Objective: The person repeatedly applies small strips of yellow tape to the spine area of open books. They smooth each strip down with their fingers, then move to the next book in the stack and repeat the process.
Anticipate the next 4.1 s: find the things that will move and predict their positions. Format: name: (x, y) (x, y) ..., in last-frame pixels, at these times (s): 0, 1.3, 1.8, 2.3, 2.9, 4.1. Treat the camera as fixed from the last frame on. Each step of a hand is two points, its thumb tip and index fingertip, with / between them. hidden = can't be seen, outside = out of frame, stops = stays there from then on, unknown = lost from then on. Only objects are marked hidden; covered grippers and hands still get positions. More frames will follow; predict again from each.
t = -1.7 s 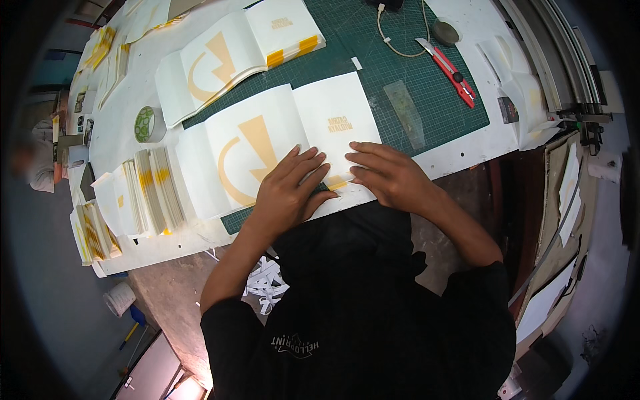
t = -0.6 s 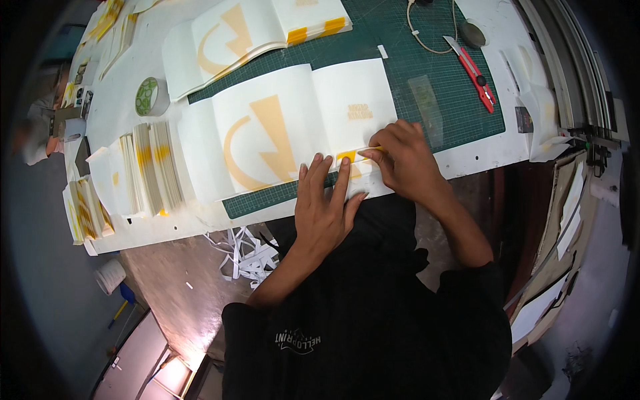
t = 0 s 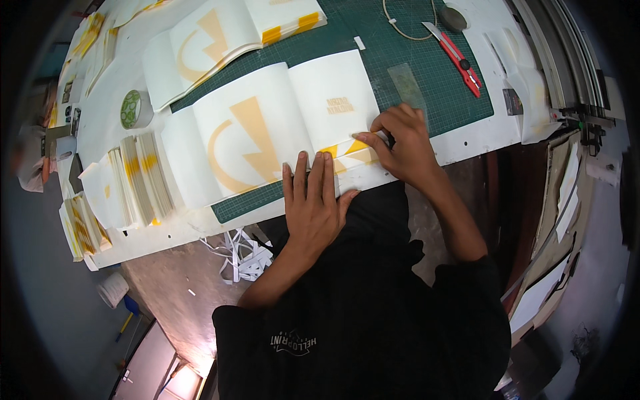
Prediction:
left hand: (354, 191)/(328, 156) (357, 192)/(334, 157) (364, 190)/(345, 153) (363, 186)/(345, 152) (340, 147)/(332, 140) (339, 148)/(323, 123)
right hand: (362, 139)/(376, 134) (360, 140)/(375, 136) (362, 140)/(375, 137) (367, 140)/(379, 130) (376, 141)/(391, 128) (397, 89)/(427, 84)

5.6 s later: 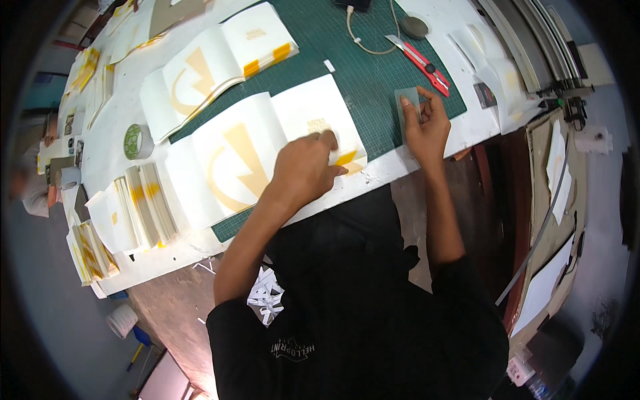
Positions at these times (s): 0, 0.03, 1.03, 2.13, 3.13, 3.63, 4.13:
white paper sheet with yellow logo: (262, 152) (262, 151) (207, 55) (219, 71) stops
clear plastic strip: (408, 112) (405, 109) (402, 111) (390, 101) stops
left hand: (342, 169)/(330, 151) (341, 169)/(330, 155) (261, 42)/(265, 38) (296, 172)/(308, 152) (298, 172)/(309, 153) (299, 173)/(308, 153) (300, 183)/(302, 159)
right hand: (405, 102)/(417, 92) (404, 100)/(415, 90) (399, 103)/(410, 92) (361, 180)/(364, 147) (337, 181)/(333, 176) (333, 180)/(331, 174) (327, 167)/(332, 160)

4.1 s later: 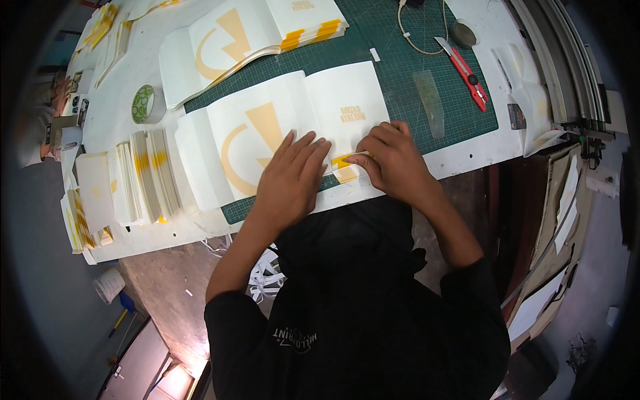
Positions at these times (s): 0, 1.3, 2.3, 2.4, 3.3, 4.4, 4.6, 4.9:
clear plastic strip: (430, 103) (430, 103) (428, 92) (425, 91) (368, 174) (358, 177) (357, 176) (376, 172)
left hand: (324, 171)/(331, 146) (364, 196)/(352, 161) (352, 152)/(342, 132) (352, 152)/(342, 131) (357, 153)/(344, 127) stops
right hand: (355, 159)/(362, 153) (366, 149)/(382, 146) (405, 98)/(433, 99) (411, 92)/(437, 93) (358, 178)/(370, 163) (345, 179)/(357, 165) (342, 180)/(354, 165) (364, 171)/(376, 159)

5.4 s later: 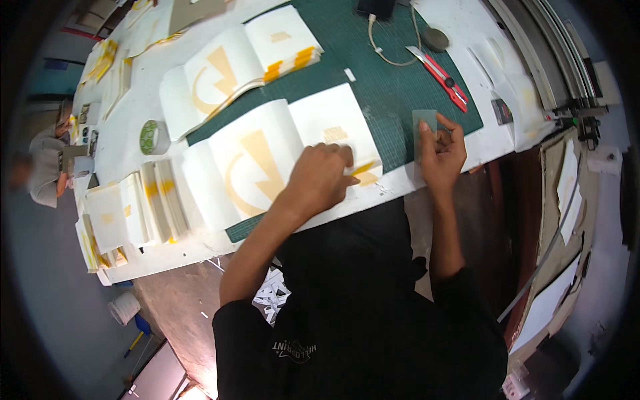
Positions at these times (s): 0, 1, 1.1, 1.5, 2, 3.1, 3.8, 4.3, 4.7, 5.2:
white paper sheet with yellow logo: (280, 158) (238, 61) (238, 62) (238, 70) stops
clear plastic strip: (425, 132) (413, 130) (410, 122) (403, 110) stops
left hand: (353, 181)/(346, 164) (291, 56)/(289, 54) (297, 64)/(291, 62) (314, 144)/(315, 126) (316, 170)/(320, 139) (335, 199)/(339, 172) (332, 197)/(336, 175) stops
right hand: (423, 126)/(434, 116) (409, 127)/(418, 115) (408, 120)/(416, 108) (383, 121)/(383, 110) (373, 166)/(377, 153) (376, 169)/(380, 155) (381, 177)/(381, 162) (377, 189)/(381, 161) (376, 188)/(381, 158) (354, 187)/(347, 177)

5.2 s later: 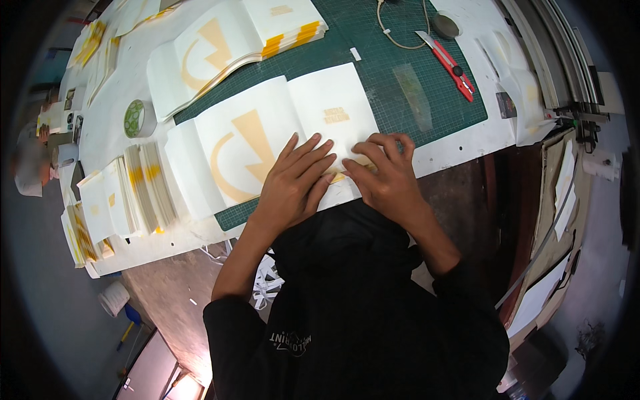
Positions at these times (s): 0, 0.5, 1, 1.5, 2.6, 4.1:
left hand: (330, 178)/(334, 158) (324, 187)/(324, 156) (342, 197)/(331, 165) (342, 195)/(330, 163) (349, 195)/(336, 163) (345, 164)/(339, 151)
right hand: (355, 172)/(349, 161) (346, 159)/(350, 155) (345, 157)/(352, 151) (344, 154)/(356, 149) (371, 141)/(382, 137) (415, 128)/(427, 125)

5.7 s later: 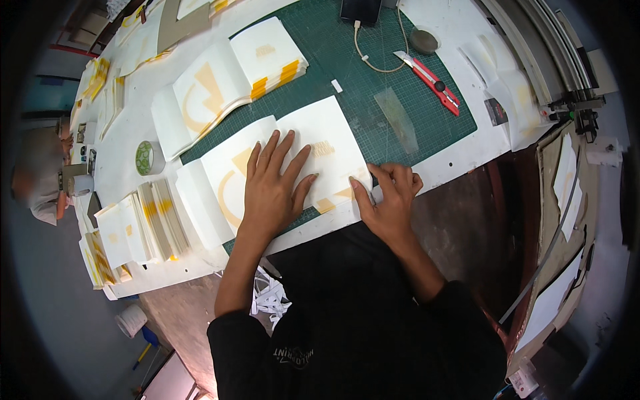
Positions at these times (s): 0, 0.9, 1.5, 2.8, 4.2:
left hand: (310, 176)/(306, 147) (312, 179)/(310, 150) (313, 181)/(313, 163) (314, 200)/(331, 186) (312, 189)/(329, 183)
right hand: (355, 185)/(370, 166) (359, 200)/(368, 165) (331, 197)/(334, 191) (343, 180)/(355, 170) (322, 200)/(336, 186)

